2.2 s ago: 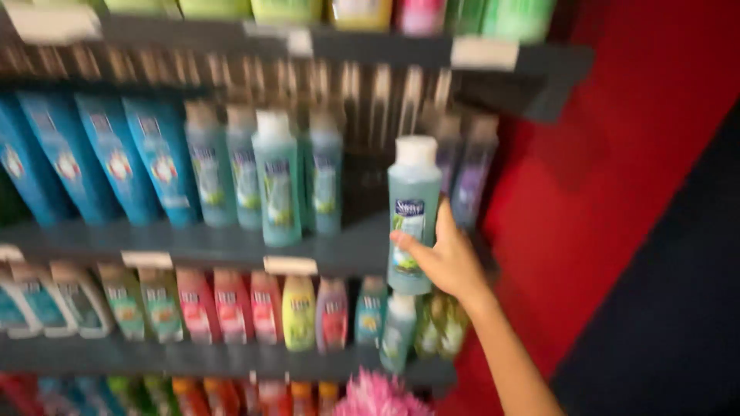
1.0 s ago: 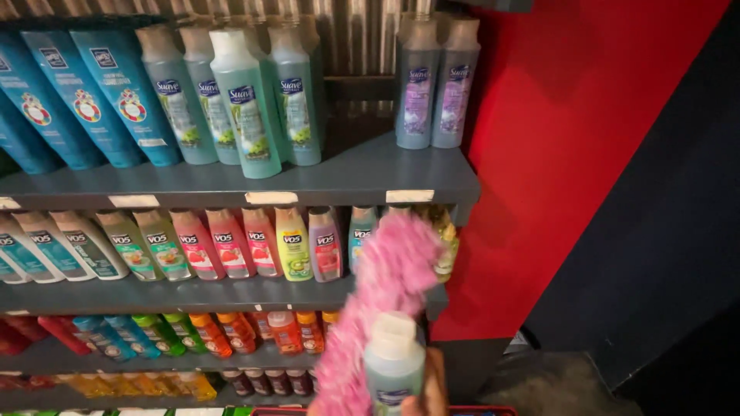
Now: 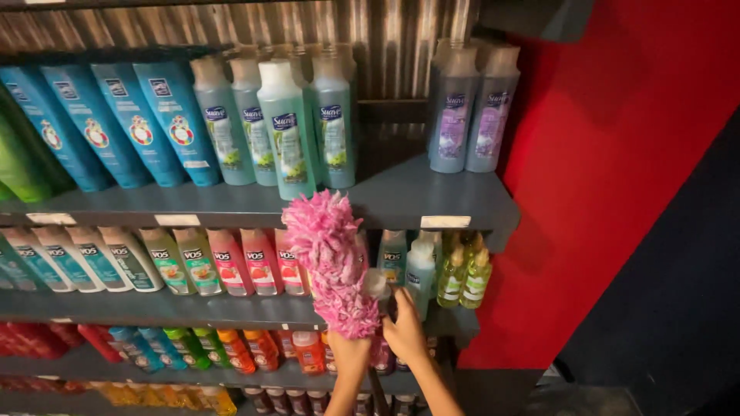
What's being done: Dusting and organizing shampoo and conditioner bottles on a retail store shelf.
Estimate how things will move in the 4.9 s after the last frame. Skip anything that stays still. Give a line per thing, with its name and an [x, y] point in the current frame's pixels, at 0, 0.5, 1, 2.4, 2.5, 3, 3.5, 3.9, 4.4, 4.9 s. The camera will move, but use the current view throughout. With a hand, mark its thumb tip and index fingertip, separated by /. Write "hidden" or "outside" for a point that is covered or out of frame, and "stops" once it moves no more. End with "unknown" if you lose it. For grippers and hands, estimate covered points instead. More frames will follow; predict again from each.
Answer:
pink fluffy duster: [332, 266] [346, 263] [301, 286] [231, 179] [231, 212] [266, 293] [282, 283] [269, 288] [236, 243] [280, 303]
teal Suave bottle: [377, 295] [377, 266] [366, 278] [339, 287] stops
teal Suave bottle: [287, 131] [287, 131] [287, 131] [296, 173] [293, 208] [306, 282] [316, 273] stops
left hand: [370, 317]/[355, 301] [374, 304]/[364, 289] [349, 326]/[331, 309] [298, 247]/[268, 220] [295, 273]/[272, 249] [305, 319]/[290, 306] [308, 310]/[297, 305] [300, 324]/[283, 315] [299, 314]/[236, 288] [285, 286]/[234, 250]
right hand: [382, 309]/[388, 281] [378, 296]/[393, 265] [368, 295]/[377, 267] [320, 238]/[334, 201] [312, 260]/[322, 227] [323, 316]/[336, 285] [328, 306]/[339, 279] [325, 300]/[332, 277] [373, 205]/[383, 191] [323, 302]/[302, 261]

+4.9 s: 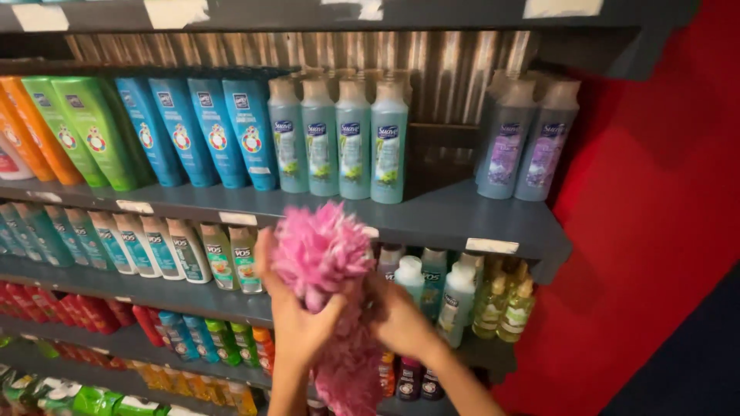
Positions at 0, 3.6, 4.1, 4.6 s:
pink fluffy duster: [335, 306] [306, 406] outside [350, 415]
teal Suave bottle: [388, 142] [337, 380] outside [381, 390]
left hand: [345, 290]/[303, 252] [320, 396]/[315, 372] outside [371, 411]/[362, 370]

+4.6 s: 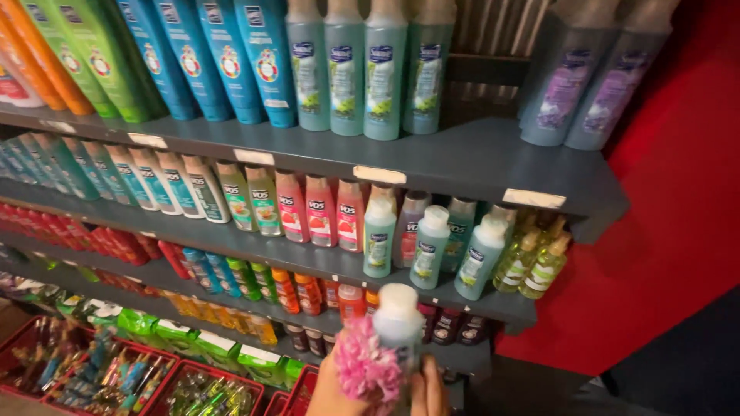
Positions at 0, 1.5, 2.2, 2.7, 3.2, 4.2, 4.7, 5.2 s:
pink fluffy duster: [367, 364] [347, 281] [410, 214] [424, 210] [425, 306] [384, 345] [421, 396] [461, 404]
teal Suave bottle: [398, 341] [337, 224] stops
teal Suave bottle: [425, 69] [425, 69] [428, 41] [443, 47] [422, 181] [430, 350] [454, 344] [521, 376]
left hand: [387, 362]/[378, 321] [360, 239]/[340, 216] [434, 109]/[423, 106] [441, 110]/[426, 98] [433, 276]/[422, 238] [388, 326]/[397, 306] [420, 393]/[412, 375] [450, 373]/[453, 368]
right hand: [417, 368]/[411, 347] [377, 254]/[368, 211] [444, 117]/[453, 78] [446, 106]/[455, 80] [444, 238]/[458, 195] unknown

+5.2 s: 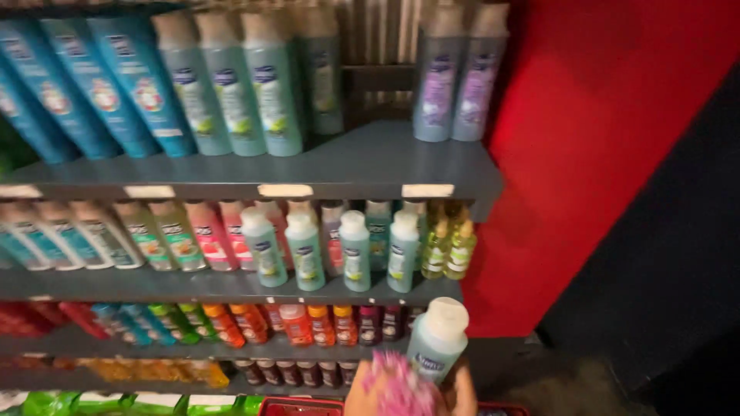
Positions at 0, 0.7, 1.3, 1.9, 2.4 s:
pink fluffy duster: [399, 389] [434, 329] [432, 329] [349, 216] [358, 229]
teal Suave bottle: [435, 349] [454, 251] [453, 243] stops
left hand: [386, 363]/[389, 357] [448, 280]/[432, 256] [443, 294]/[425, 259] [363, 146]/[363, 127] [348, 119]/[325, 111]
right hand: [435, 377]/[456, 340] [457, 280]/[460, 264] [458, 274]/[466, 268] [380, 149]/[386, 131] [355, 105]/[356, 85]

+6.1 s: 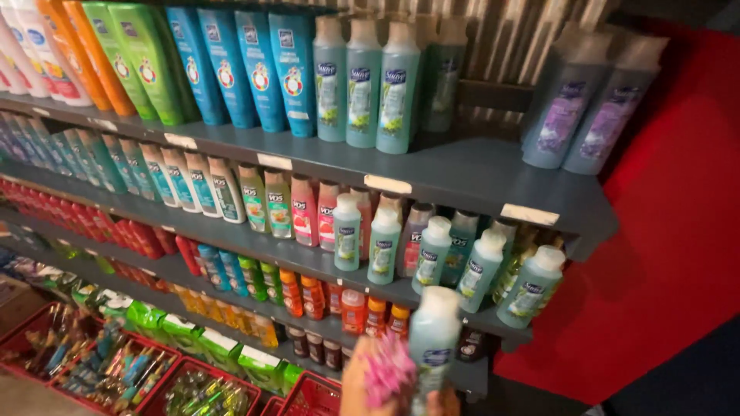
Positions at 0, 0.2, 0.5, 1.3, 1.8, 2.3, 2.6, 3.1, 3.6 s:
pink fluffy duster: [387, 372] [371, 382] [351, 327] [314, 209] [351, 207] [447, 225] [461, 220] [456, 221] [443, 248]
teal Suave bottle: [434, 347] [413, 343] [380, 256] [331, 82] stops
teal Suave bottle: [443, 76] [443, 76] [443, 76] [443, 76] [443, 76] [443, 76] [443, 76] [473, 78] [495, 122]
left hand: [394, 368]/[394, 354] [393, 366]/[381, 344] [377, 307]/[365, 292] [329, 126]/[308, 101] [371, 133]/[350, 98] [469, 116]/[460, 110] [460, 119]/[459, 121] [463, 117]/[457, 115] [460, 194]/[441, 155]
right hand: outside/[436, 394] outside/[424, 387] [395, 300]/[397, 262] [345, 121]/[345, 93] [380, 145]/[374, 120] [478, 113]/[475, 96] [462, 112]/[464, 103] [463, 108]/[482, 96] [471, 180]/[483, 157]

